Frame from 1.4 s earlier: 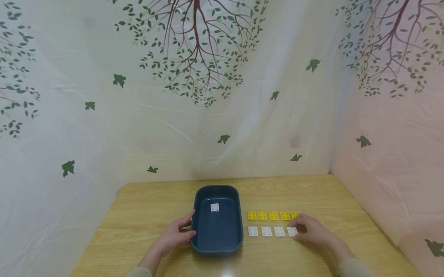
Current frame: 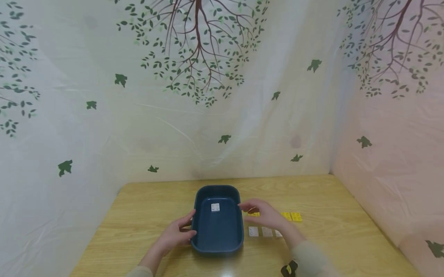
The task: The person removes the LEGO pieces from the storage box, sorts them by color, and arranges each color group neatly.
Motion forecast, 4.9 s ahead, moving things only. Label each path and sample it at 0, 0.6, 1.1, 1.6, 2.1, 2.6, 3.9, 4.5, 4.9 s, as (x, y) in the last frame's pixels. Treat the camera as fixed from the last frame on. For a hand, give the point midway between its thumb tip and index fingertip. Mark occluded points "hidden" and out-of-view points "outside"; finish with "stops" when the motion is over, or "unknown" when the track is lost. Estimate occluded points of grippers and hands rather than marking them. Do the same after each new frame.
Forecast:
white square LEGO brick: (215, 207) (215, 207) (215, 207) (215, 207) (215, 207) (214, 209) (214, 217) (212, 213) (209, 211)
right hand: (242, 212) (220, 207) (213, 202) (211, 203) (212, 207) (213, 209) (214, 217) (212, 214) (208, 212)

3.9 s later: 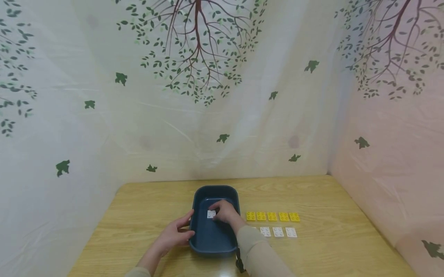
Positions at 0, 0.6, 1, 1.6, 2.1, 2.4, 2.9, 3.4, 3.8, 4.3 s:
white square LEGO brick: (212, 214) (209, 210) (206, 208) (217, 206) (243, 209) (260, 212) (283, 217) (298, 222) (301, 225) hidden
right hand: (212, 214) (209, 211) (206, 209) (217, 206) (244, 209) (259, 212) (283, 217) (298, 222) (301, 226) unknown

